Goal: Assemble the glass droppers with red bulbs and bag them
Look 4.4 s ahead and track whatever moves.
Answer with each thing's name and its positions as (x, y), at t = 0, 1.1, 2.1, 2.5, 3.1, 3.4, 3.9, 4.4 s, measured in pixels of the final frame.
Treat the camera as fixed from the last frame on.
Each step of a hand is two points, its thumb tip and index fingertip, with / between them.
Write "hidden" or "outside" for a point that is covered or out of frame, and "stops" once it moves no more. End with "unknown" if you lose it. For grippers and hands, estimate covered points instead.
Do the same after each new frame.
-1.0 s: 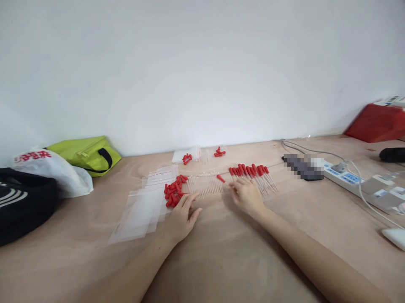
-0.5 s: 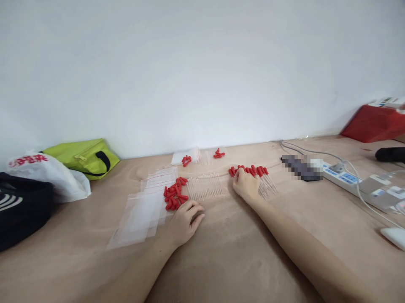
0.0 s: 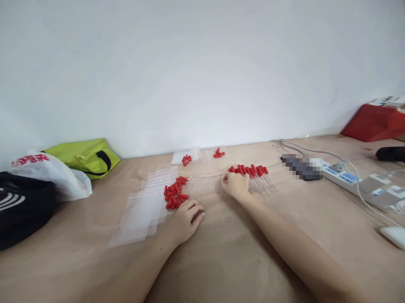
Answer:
red rubber bulb: hidden (185, 178) (196, 205) (197, 204) (199, 207) (201, 212) (200, 215) (201, 217)
clear glass dropper tube: hidden (219, 200) (215, 202) (214, 201) (212, 205) (212, 209) (212, 212) (211, 214)
left hand: (203, 213)/(206, 213) (186, 180)/(187, 181) (198, 210)/(195, 211) (196, 207)/(201, 202) (201, 209)/(203, 206) (202, 212)/(205, 212) (204, 215)/(204, 217) (205, 217)/(205, 218)
right hand: (225, 179)/(227, 182) (221, 201)/(225, 203) (219, 203)/(222, 206) (218, 204)/(213, 201) (217, 207)/(212, 206) (215, 210)/(210, 210) (215, 212)/(213, 213) (212, 214)/(211, 216)

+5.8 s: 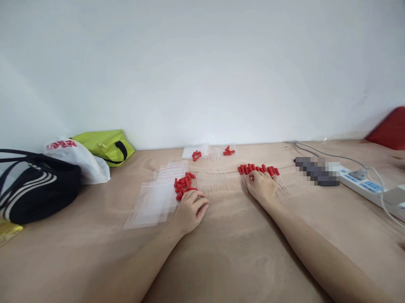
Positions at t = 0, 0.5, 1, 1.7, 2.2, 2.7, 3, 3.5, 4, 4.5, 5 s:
red rubber bulb: hidden hidden hidden (202, 194) (204, 197) (205, 199) (206, 204) (205, 206) (206, 210) (205, 209) (231, 168)
clear glass dropper tube: hidden hidden hidden (224, 192) (220, 195) (218, 199) (218, 203) (218, 205) (217, 209) (217, 208) (238, 177)
left hand: (206, 205)/(209, 205) (192, 177)/(193, 175) (194, 175)/(195, 176) (206, 197)/(201, 197) (205, 200)/(209, 197) (206, 201)/(210, 200) (208, 205)/(213, 206) (210, 208)/(212, 210) (211, 210)/(213, 213) (211, 209)/(212, 211) (204, 201)/(208, 196)
right hand: (249, 176)/(251, 179) (229, 179)/(232, 183) (228, 178)/(229, 177) (226, 192)/(226, 194) (225, 199)/(220, 198) (224, 201)/(217, 201) (224, 203)/(215, 204) (223, 205)/(217, 206) (220, 208)/(216, 211) (218, 208)/(214, 210) (240, 182)/(239, 177)

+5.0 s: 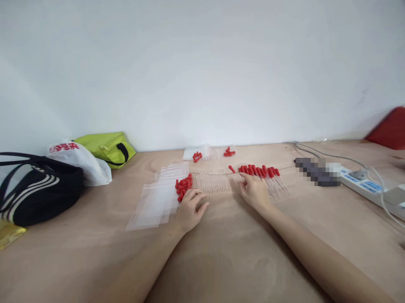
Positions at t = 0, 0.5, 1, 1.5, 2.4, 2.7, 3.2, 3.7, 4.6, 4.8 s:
red rubber bulb: hidden hidden hidden (178, 181) (184, 174) (207, 198) (207, 200) (209, 205) (209, 210) (209, 210)
clear glass dropper tube: hidden hidden hidden hidden (230, 175) (224, 192) (220, 199) (220, 204) (220, 208) (219, 209)
left hand: (206, 202)/(209, 197) (208, 207)/(206, 209) (187, 184)/(187, 184) (184, 184)/(185, 183) (191, 176)/(186, 178) (210, 201)/(210, 199) (209, 202)/(214, 200) (210, 205)/(214, 208) (213, 211)/(213, 211) (213, 211)/(213, 212)
right hand: (241, 183)/(239, 178) (241, 179)/(240, 176) (238, 179)/(237, 181) (225, 177)/(228, 180) (229, 174)/(229, 177) (228, 195)/(227, 197) (225, 201)/(226, 204) (225, 203)/(225, 207) (223, 207)/(224, 211) (222, 208)/(224, 212)

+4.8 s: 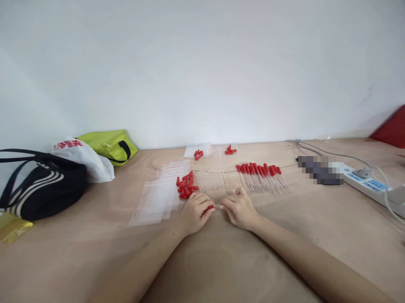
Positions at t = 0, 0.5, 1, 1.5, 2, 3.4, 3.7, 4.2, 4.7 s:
red rubber bulb: (209, 207) (215, 191) (240, 168) (239, 168) (239, 168) hidden hidden hidden hidden
clear glass dropper tube: (220, 206) (228, 193) hidden hidden hidden hidden hidden hidden hidden
clear glass dropper tube: hidden hidden hidden hidden (228, 179) (223, 196) (221, 198) stops
left hand: (214, 208)/(214, 209) (207, 200)/(208, 190) (214, 209)/(216, 211) (214, 209)/(219, 206) (191, 185)/(189, 186) (208, 201)/(208, 200) (209, 200)/(212, 199) (211, 202)/(214, 204) (212, 203)/(213, 203)
right hand: (222, 205)/(225, 209) (230, 192)/(232, 195) (244, 172)/(247, 178) (242, 174)/(245, 177) (229, 181)/(235, 182) (224, 197)/(228, 198) (224, 198)/(227, 199) (224, 200)/(222, 202) (222, 201)/(220, 202)

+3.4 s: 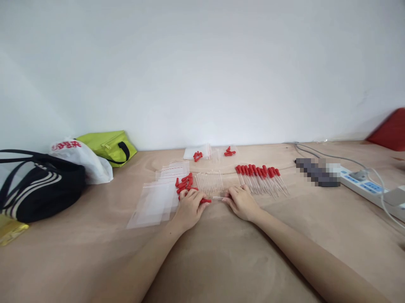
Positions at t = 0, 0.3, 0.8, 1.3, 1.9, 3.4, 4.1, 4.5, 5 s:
red rubber bulb: (206, 201) (207, 200) (208, 204) (209, 204) (210, 205) (235, 169) (235, 169) (235, 169) hidden
red rubber bulb: hidden hidden hidden hidden hidden hidden (191, 181) (205, 199) (205, 199)
clear glass dropper tube: hidden hidden hidden hidden hidden hidden hidden (222, 189) (219, 198)
left hand: (208, 203)/(208, 202) (208, 202)/(212, 201) (210, 204)/(213, 205) (211, 204)/(213, 205) (213, 207)/(215, 209) (193, 184)/(195, 187) (200, 184)/(198, 186) (206, 200)/(206, 197) (208, 202)/(210, 197)
right hand: (224, 199)/(227, 200) (223, 200)/(226, 200) (223, 202)/(221, 204) (221, 202)/(220, 204) (220, 204)/(220, 208) (228, 177)/(229, 179) (222, 179)/(222, 176) (227, 192)/(221, 190) (226, 201)/(220, 199)

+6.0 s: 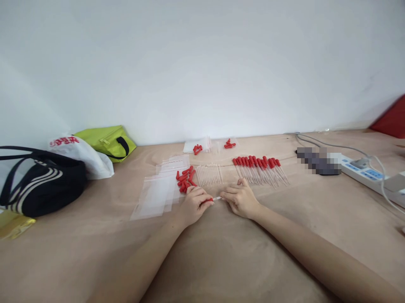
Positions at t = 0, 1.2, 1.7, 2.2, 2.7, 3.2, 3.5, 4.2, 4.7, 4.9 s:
red rubber bulb: (208, 200) (233, 160) (236, 160) (235, 161) (235, 161) hidden hidden hidden hidden hidden
clear glass dropper tube: (219, 198) (240, 171) hidden hidden hidden hidden hidden hidden hidden hidden
red rubber bulb: hidden hidden hidden hidden (190, 187) (209, 195) (210, 200) (210, 194) (211, 200) (211, 199)
clear glass dropper tube: hidden hidden hidden hidden hidden (230, 169) (228, 185) (222, 194) (221, 197) (220, 196)
left hand: (214, 201)/(213, 203) (203, 189)/(202, 180) (198, 189)/(197, 179) (199, 184)/(191, 182) (195, 183)/(190, 187) (206, 196)/(205, 197) (214, 204)/(216, 197) (212, 196)/(214, 195) (214, 200)/(216, 202) (213, 199)/(214, 201)
right hand: (225, 197)/(221, 200) (238, 171)/(238, 172) (240, 166)/(241, 164) (221, 172)/(223, 174) (218, 173)/(222, 172) (230, 172)/(230, 175) (236, 189)/(227, 182) (228, 197)/(223, 196) stops

